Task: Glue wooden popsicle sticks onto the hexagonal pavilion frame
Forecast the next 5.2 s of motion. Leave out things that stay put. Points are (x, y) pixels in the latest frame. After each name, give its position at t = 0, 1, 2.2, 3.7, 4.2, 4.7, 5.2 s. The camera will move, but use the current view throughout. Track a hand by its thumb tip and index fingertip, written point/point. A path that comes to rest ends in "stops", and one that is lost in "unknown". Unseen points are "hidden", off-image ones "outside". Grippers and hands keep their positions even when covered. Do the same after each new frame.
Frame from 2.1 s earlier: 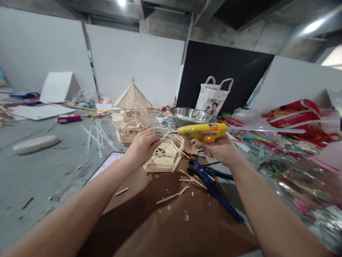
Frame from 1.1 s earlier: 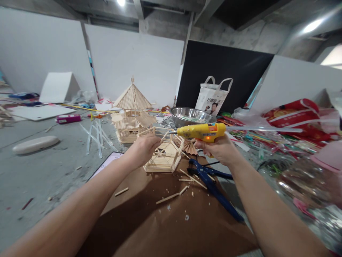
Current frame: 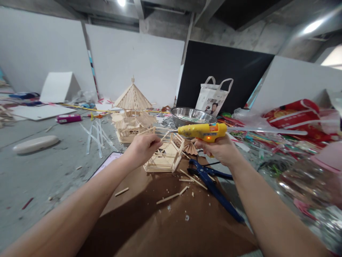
thin wooden stick: (164, 137) (164, 136) (152, 129) stops
left hand: (160, 143)/(158, 147) (162, 142)/(159, 150) (153, 128)/(153, 132) (154, 125)/(150, 131) stops

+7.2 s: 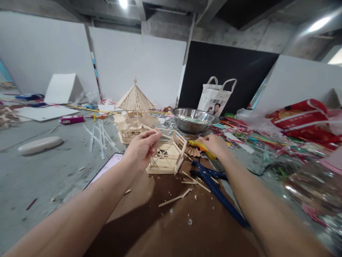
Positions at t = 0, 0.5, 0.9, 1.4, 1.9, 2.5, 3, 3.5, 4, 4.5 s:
thin wooden stick: (158, 133) (170, 143) (162, 143) (159, 151) (159, 152) (159, 152) (159, 152) (165, 154) (168, 155) (168, 155)
left hand: (164, 134)/(157, 135) (173, 142)/(168, 145) (150, 150)/(154, 145) (141, 153)/(158, 146) (143, 155)/(155, 150) (144, 157)/(155, 151) (151, 159)/(158, 151) (163, 154)/(161, 155) stops
right hand: (197, 137)/(202, 142) (174, 146)/(173, 144) (178, 146)/(175, 146) (170, 156)/(168, 156) (169, 156)/(167, 156) (168, 155)/(167, 156) (168, 155)/(166, 155) (167, 155)/(166, 156) (183, 158)/(178, 152) (178, 157)/(178, 155)

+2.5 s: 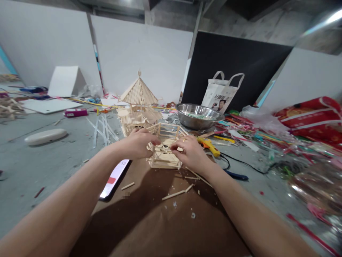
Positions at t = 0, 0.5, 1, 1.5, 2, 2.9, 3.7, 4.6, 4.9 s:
thin wooden stick: (163, 147) (164, 147) (169, 148) (173, 150) (173, 150) (172, 150) (172, 149) (169, 149) (161, 147)
left hand: (149, 151)/(159, 146) (156, 153)/(162, 146) (168, 149)/(166, 150) (168, 147)/(165, 150) (167, 146)/(165, 149) (167, 146)/(164, 149) (167, 146)/(164, 150) (152, 144)/(158, 139) (152, 151)/(157, 145)
right hand: (173, 150)/(171, 151) (172, 150)/(171, 150) (172, 150)/(170, 150) (188, 153)/(182, 147) (183, 152)/(183, 150) (182, 151)/(183, 151) (183, 155)/(183, 151) (183, 145)/(182, 146) (163, 151)/(163, 145)

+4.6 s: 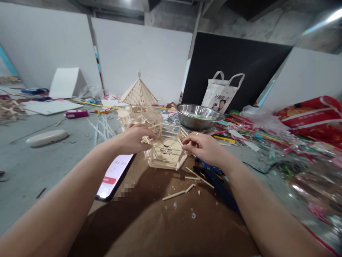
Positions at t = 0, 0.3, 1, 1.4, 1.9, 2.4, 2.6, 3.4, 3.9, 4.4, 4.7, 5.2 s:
thin wooden stick: (169, 149) (161, 148) (178, 150) (178, 151) (177, 151) (177, 151) (178, 151) hidden hidden (166, 149) stops
left hand: (153, 144)/(158, 140) (153, 152)/(157, 146) (171, 150)/(178, 149) (171, 150)/(179, 149) (172, 150)/(178, 149) (172, 149)/(176, 149) (172, 150)/(176, 150) (173, 150)/(177, 149) (173, 150)/(175, 148) (154, 151)/(155, 145) (158, 151)/(156, 148) (159, 150)/(156, 150)
right hand: (183, 146)/(182, 147) (163, 151)/(163, 145) (183, 153)/(180, 151) (182, 153)/(181, 151) (182, 154)/(180, 153) (182, 154)/(180, 153) (184, 153)/(180, 150) (182, 153)/(180, 152) (178, 153)/(178, 151) (179, 151)/(179, 153) stops

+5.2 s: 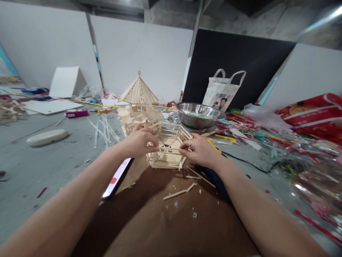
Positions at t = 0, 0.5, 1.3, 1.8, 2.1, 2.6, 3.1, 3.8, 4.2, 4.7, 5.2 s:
thin wooden stick: (168, 148) (169, 148) (170, 149) (170, 149) (170, 148) (172, 151) (161, 149) (165, 149) stops
left hand: (160, 149)/(157, 149) (159, 150)/(157, 148) (159, 148)/(157, 149) (160, 149)/(157, 149) (160, 149)/(158, 149) (164, 147)/(166, 140) (152, 151)/(157, 140) (159, 151)/(158, 148) stops
right hand: (180, 150)/(181, 153) (181, 151)/(181, 152) (181, 153)/(181, 151) (182, 152)/(182, 151) (182, 155)/(180, 151) (191, 144)/(188, 144) (168, 152)/(168, 152) (172, 150)/(170, 150) stops

